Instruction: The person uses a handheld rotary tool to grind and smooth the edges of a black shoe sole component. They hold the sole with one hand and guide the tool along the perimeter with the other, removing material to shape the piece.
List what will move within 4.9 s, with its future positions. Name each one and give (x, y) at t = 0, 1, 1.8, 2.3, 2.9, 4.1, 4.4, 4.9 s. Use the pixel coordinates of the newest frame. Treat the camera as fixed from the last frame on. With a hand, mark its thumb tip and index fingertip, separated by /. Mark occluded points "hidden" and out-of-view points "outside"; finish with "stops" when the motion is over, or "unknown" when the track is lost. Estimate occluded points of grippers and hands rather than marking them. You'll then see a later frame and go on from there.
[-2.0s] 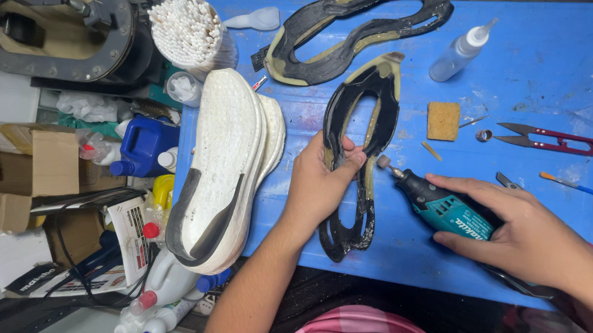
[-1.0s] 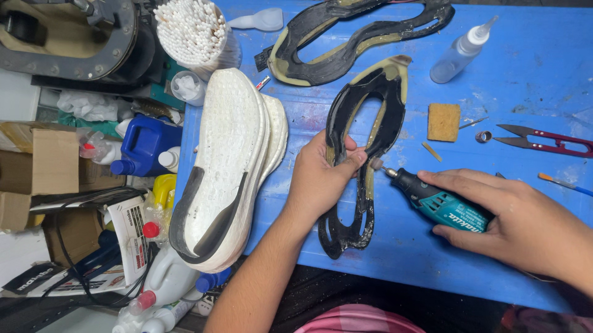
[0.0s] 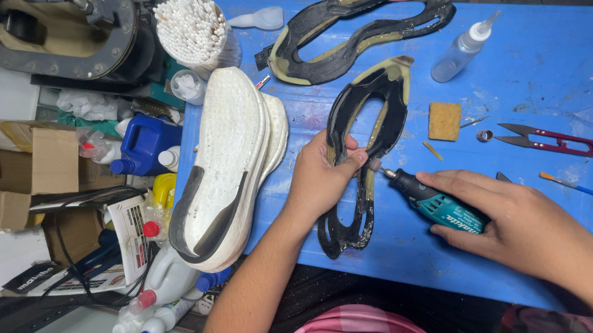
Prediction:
black shoe outsole with cutouts: (360, 154) (362, 154) (362, 154) (363, 153) (362, 152) (364, 147) (355, 130) (362, 134)
teal and black rotary tool: (444, 207) (450, 203) (446, 214) (445, 213) (445, 225) (445, 221) (444, 221) (441, 214)
left hand: (364, 154)/(354, 150) (365, 155)/(356, 150) (365, 156)/(357, 151) (365, 157)/(357, 151) (373, 163)/(358, 150) (368, 177)/(378, 127) (357, 170)/(369, 115) (359, 181)/(386, 134)
right hand: (437, 234)/(423, 176) (451, 229)/(428, 175) (449, 238)/(414, 185) (451, 237)/(417, 184) (459, 248)/(414, 199) (457, 244)/(414, 196) (452, 244)/(416, 194) (451, 234)/(408, 188)

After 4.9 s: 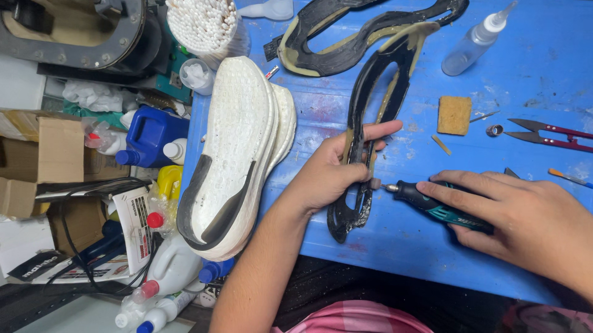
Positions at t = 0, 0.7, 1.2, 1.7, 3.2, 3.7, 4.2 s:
black shoe outsole with cutouts: (372, 128) (377, 132) (378, 132) (377, 132) (370, 125) (373, 121) (385, 127)
teal and black rotary tool: (449, 210) (447, 211) (445, 211) (445, 211) (451, 217) (460, 215) (461, 214)
left hand: (368, 175)/(396, 128) (370, 176)/(399, 128) (371, 176)/(399, 127) (371, 176)/(400, 127) (370, 157)/(399, 120) (365, 173)/(401, 121) (377, 182)/(410, 107)
right hand: (458, 230)/(417, 183) (457, 232)/(413, 188) (454, 233)/(411, 188) (454, 233)/(411, 187) (465, 241)/(426, 193) (470, 239)/(434, 187) (472, 236)/(433, 187)

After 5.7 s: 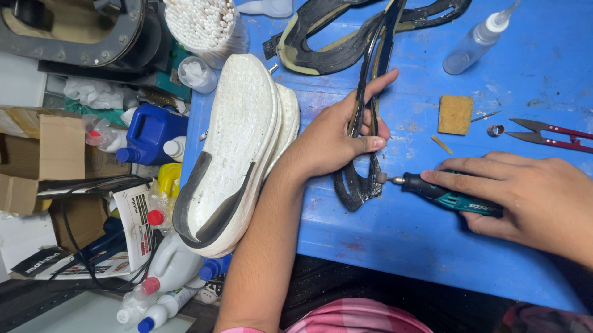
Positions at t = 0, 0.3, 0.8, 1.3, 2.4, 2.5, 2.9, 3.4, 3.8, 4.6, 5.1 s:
black shoe outsole with cutouts: (369, 106) (369, 106) (369, 106) (370, 107) (371, 107) (371, 107) (370, 107) (370, 107) (370, 107) (371, 91) (391, 85)
teal and black rotary tool: (453, 196) (453, 193) (458, 200) (454, 190) (453, 195) (452, 190) (452, 191) (449, 189) (450, 186) (462, 188) (468, 179)
left hand: (386, 148)/(394, 72) (384, 149)/(394, 72) (385, 151)/(394, 73) (389, 152)/(398, 74) (388, 153)/(397, 76) (388, 152)/(396, 76) (387, 152)/(396, 75) (388, 152)/(396, 75) (388, 152)/(396, 76) (388, 137)/(399, 59) (397, 132)/(407, 70)
right hand: (464, 220)/(420, 171) (464, 218)/(424, 169) (473, 224)/(425, 174) (479, 214)/(420, 168) (478, 218)/(416, 173) (474, 215)/(416, 170) (474, 216)/(418, 173) (470, 212)/(414, 169) (471, 207)/(414, 164) (482, 212)/(432, 165) (484, 201)/(446, 152)

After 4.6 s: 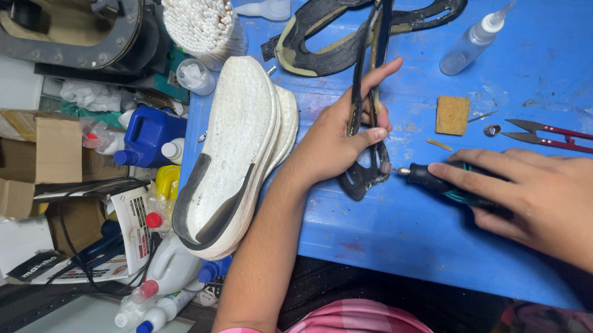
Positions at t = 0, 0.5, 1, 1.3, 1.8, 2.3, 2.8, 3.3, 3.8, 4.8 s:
black shoe outsole with cutouts: (368, 93) (388, 87) (394, 88) (392, 88) (393, 87) (393, 88) (380, 87) (344, 101) (348, 109) (313, 108)
teal and black rotary tool: (459, 189) (465, 179) (463, 183) (459, 190) (460, 189) (456, 202) (468, 195) (480, 199) (478, 198) (478, 176)
yellow-brown square pad: (452, 116) (452, 116) (452, 116) (452, 116) (452, 116) (452, 116) (452, 116) (452, 116) (452, 116) (425, 128)
left hand: (385, 138)/(395, 61) (394, 133)/(403, 72) (397, 131)/(394, 78) (397, 131)/(393, 78) (398, 130)/(393, 79) (399, 130)/(392, 79) (390, 126)/(386, 67) (364, 152)/(341, 114) (382, 152)/(358, 112) (368, 144)/(355, 110)
right hand: (479, 212)/(429, 166) (481, 201)/(442, 153) (480, 204)/(441, 159) (474, 213)/(436, 165) (473, 213)/(438, 165) (463, 231)/(434, 170) (466, 224)/(452, 162) (477, 222)/(475, 166) (475, 226)/(470, 164) (470, 207)/(463, 150)

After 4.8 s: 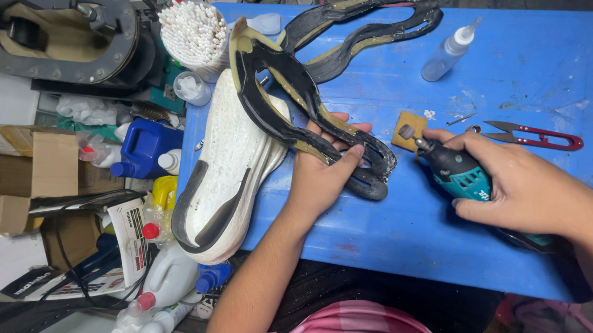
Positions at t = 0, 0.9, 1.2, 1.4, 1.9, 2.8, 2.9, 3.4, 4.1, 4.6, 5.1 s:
black shoe outsole with cutouts: (306, 116) (343, 98) (353, 98) (356, 96) (349, 96) (348, 96) (348, 96) (343, 100) (338, 101) (339, 102) (326, 106)
teal and black rotary tool: (463, 176) (462, 179) (461, 181) (462, 179) (461, 180) (461, 183) (460, 183) (456, 192) stops
yellow-brown square pad: (409, 130) (399, 149) stops
left hand: (358, 148)/(345, 117) (368, 137)/(366, 92) (375, 130)/(381, 84) (376, 135)/(381, 81) (374, 136)/(377, 80) (372, 139)/(378, 84) (373, 138)/(379, 83) (367, 136)/(372, 98) (364, 135)/(366, 102) (364, 137)/(364, 105) (377, 150)/(360, 103)
right hand: (457, 206)/(449, 152) (457, 206)/(446, 148) (463, 208)/(443, 149) (470, 203)/(441, 145) (468, 203)/(438, 148) (468, 210)/(440, 151) (466, 212)/(439, 151) (453, 218)/(439, 161) (448, 220)/(436, 164) (448, 222)/(436, 167) (450, 220)/(441, 164)

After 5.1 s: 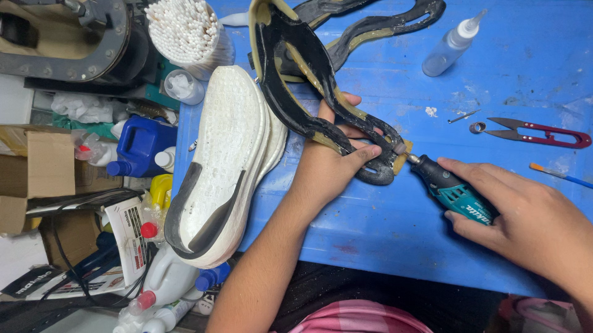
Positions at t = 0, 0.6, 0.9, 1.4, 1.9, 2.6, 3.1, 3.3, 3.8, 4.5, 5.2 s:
black shoe outsole with cutouts: (320, 104) (318, 103) (318, 103) (318, 103) (326, 101) (326, 100) (337, 100) (339, 100) (343, 99) stops
left hand: (374, 149)/(355, 100) (372, 148)/(353, 102) (373, 147)/(352, 103) (373, 148)/(352, 102) (378, 150)/(359, 97) (380, 155)/(350, 76) (378, 154)/(332, 79) (378, 156)/(333, 80) (379, 159)/(340, 78) (379, 155)/(346, 78) (380, 150)/(347, 78)
right hand: (450, 220)/(441, 163) (451, 222)/(440, 167) (449, 225)/(437, 170) (452, 226)/(436, 167) (465, 220)/(444, 163) stops

